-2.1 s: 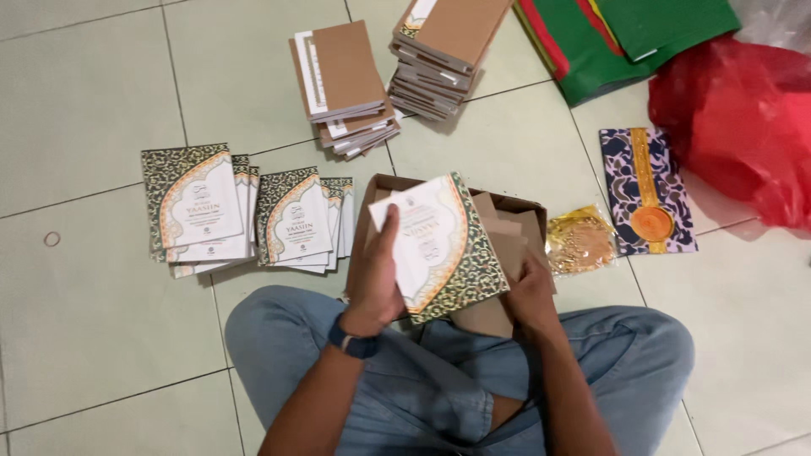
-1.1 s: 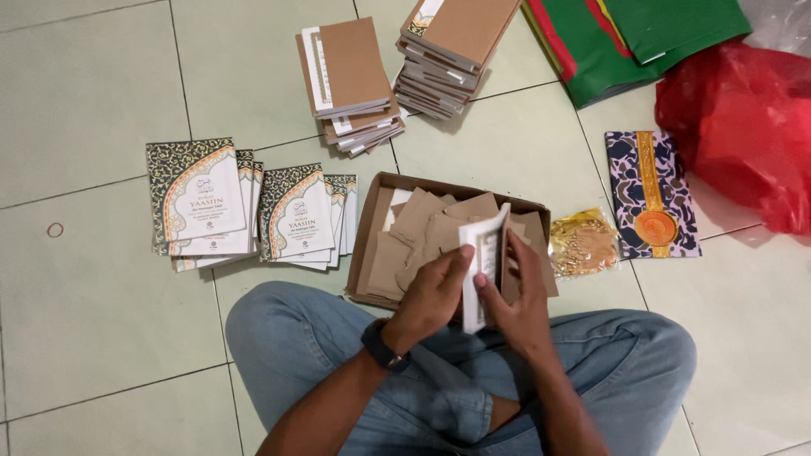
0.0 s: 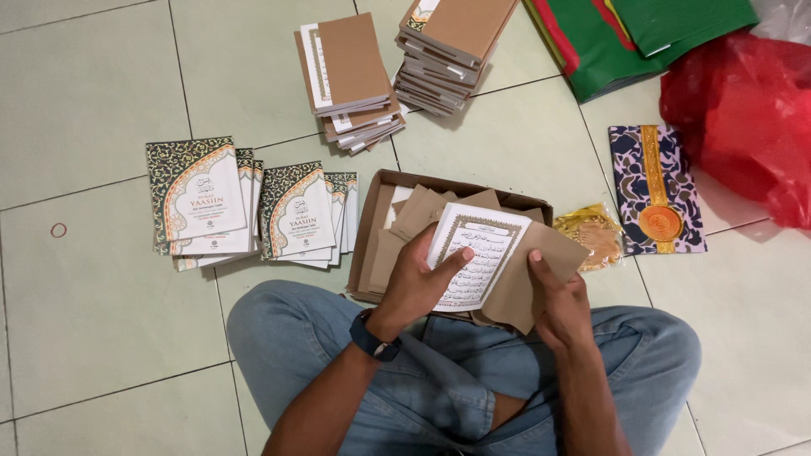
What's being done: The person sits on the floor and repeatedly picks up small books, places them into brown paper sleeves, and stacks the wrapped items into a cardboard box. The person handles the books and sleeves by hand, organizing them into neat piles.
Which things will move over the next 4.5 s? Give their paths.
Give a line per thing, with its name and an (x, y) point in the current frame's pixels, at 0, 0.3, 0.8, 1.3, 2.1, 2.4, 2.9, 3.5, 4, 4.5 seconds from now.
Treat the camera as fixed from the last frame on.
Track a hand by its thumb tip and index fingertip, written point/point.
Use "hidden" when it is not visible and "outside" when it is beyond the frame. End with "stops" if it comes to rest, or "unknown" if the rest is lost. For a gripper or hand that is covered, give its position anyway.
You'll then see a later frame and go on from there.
Yaasiin prayer booklet: (471, 257) (472, 258) (473, 258) (456, 237) (447, 236) (368, 210) (299, 213) stops
Yaasiin prayer booklet: (341, 63) (341, 63) (341, 63) (341, 63) (341, 63) (341, 63) (341, 63) (342, 61) (368, 116) (491, 235)
brown paper sheet: (532, 275) (530, 276) (526, 273) (538, 268) (440, 261) stops
brown paper sheet: (354, 60) (354, 60) (354, 60) (354, 60) (354, 60) (354, 60) (354, 60) (353, 55) (380, 131) (505, 242)
left hand: (472, 250)/(471, 234) (472, 248)/(472, 236) (472, 250)/(472, 230) (452, 232)/(442, 204) (431, 220)/(421, 215) (366, 214)/(341, 184) (358, 221)/(370, 201) (346, 206)/(361, 198) (327, 200)/(346, 182) (475, 260)/(490, 258)
right hand: (531, 246)/(532, 257) (531, 249)/(529, 252) (532, 246)/(526, 247) (536, 244)/(530, 243) (465, 266)/(486, 240) (399, 242)/(407, 217) (292, 268)/(285, 234) (343, 123)/(335, 68) (395, 141)/(392, 129) (490, 261)/(514, 227)

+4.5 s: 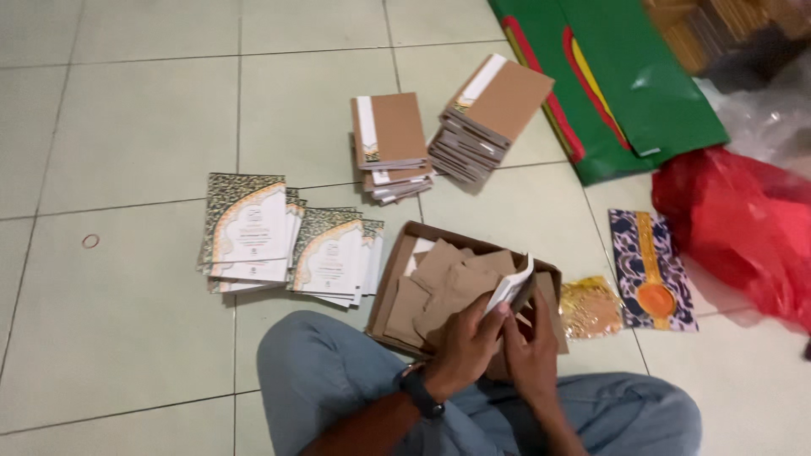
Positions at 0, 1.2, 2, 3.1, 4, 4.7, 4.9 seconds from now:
Yaasiin prayer booklet: (511, 289) (501, 307) (454, 275) (488, 317) (490, 310) stops
brown paper sheet: (525, 296) (553, 326) (525, 334) (504, 270) stops
left hand: (504, 308)/(512, 309) (508, 296)/(507, 301) (439, 245)/(425, 235) (487, 299)/(482, 322) (489, 283)/(491, 305) (486, 287)/(492, 298) (476, 286)/(485, 296)
right hand: (509, 313)/(530, 284) (558, 302)/(549, 299) (506, 300)/(517, 298) (541, 334)/(528, 324) (546, 302)/(538, 298) (529, 304)/(532, 302) (533, 306)/(533, 307)

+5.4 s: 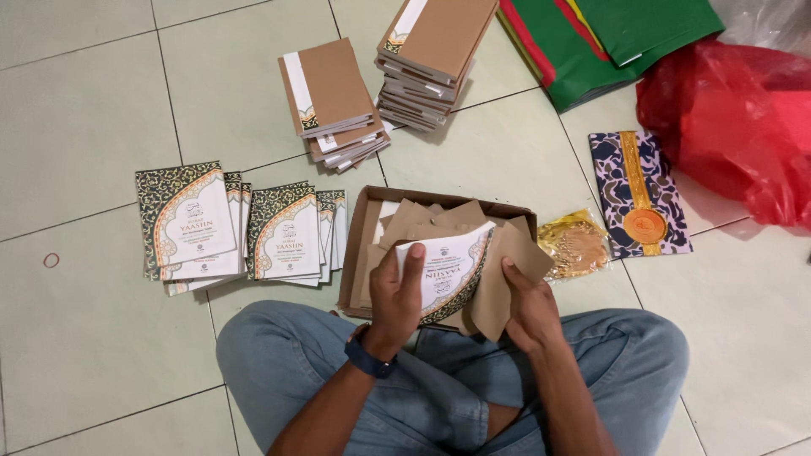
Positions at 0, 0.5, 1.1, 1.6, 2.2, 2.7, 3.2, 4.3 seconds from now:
Yaasiin prayer booklet: (445, 271) (423, 269) (407, 236) (453, 188) (272, 239) (285, 238) stops
Yaasiin prayer booklet: (326, 86) (326, 86) (326, 86) (326, 86) (326, 86) (326, 86) (325, 86) (411, 225)
brown paper sheet: (508, 277) (518, 275) (377, 256) (377, 256) (377, 256) (377, 256) (377, 256) hidden
brown paper sheet: (336, 82) (336, 82) (336, 82) (336, 82) (336, 82) (336, 82) (335, 80) (422, 219)
left hand: (418, 247)/(434, 256) (365, 258)/(387, 258) (343, 237)/(359, 222) (402, 271)/(412, 281) (391, 295)/(405, 289) (371, 276)/(375, 269) (376, 234)/(380, 220) (339, 191)/(357, 208)
right hand: (505, 259)/(501, 254) (521, 256)/(514, 258) (473, 271)/(485, 249) (483, 211)/(474, 202) (304, 226)/(318, 195) (305, 176)/(315, 145) (340, 121)/(328, 105) (449, 287)/(434, 278)

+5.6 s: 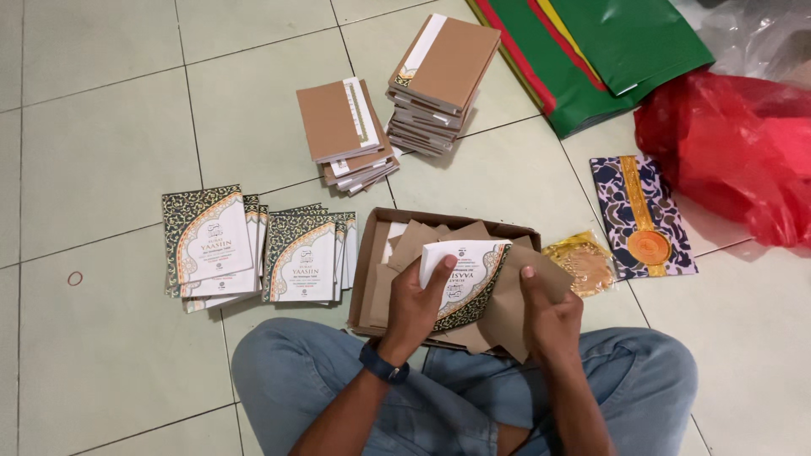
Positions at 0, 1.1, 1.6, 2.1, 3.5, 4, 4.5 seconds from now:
Yaasiin prayer booklet: (463, 282) (462, 278) (433, 268) (400, 256) (475, 289) (451, 283) (446, 283)
brown paper sheet: (520, 300) (526, 292) (525, 284) (526, 286) (471, 258) hidden hidden
left hand: (458, 258)/(458, 278) (451, 258)/(452, 285) (403, 252)/(419, 259) (347, 244)/(363, 229) (468, 289)/(476, 281) (430, 255)/(442, 261) (416, 255)/(434, 256)
right hand: (516, 265)/(518, 282) (527, 265)/(525, 262) (534, 263)/(533, 261) (543, 260)/(541, 271) (504, 295)/(509, 299) (517, 269)/(512, 276) (521, 270)/(513, 271)

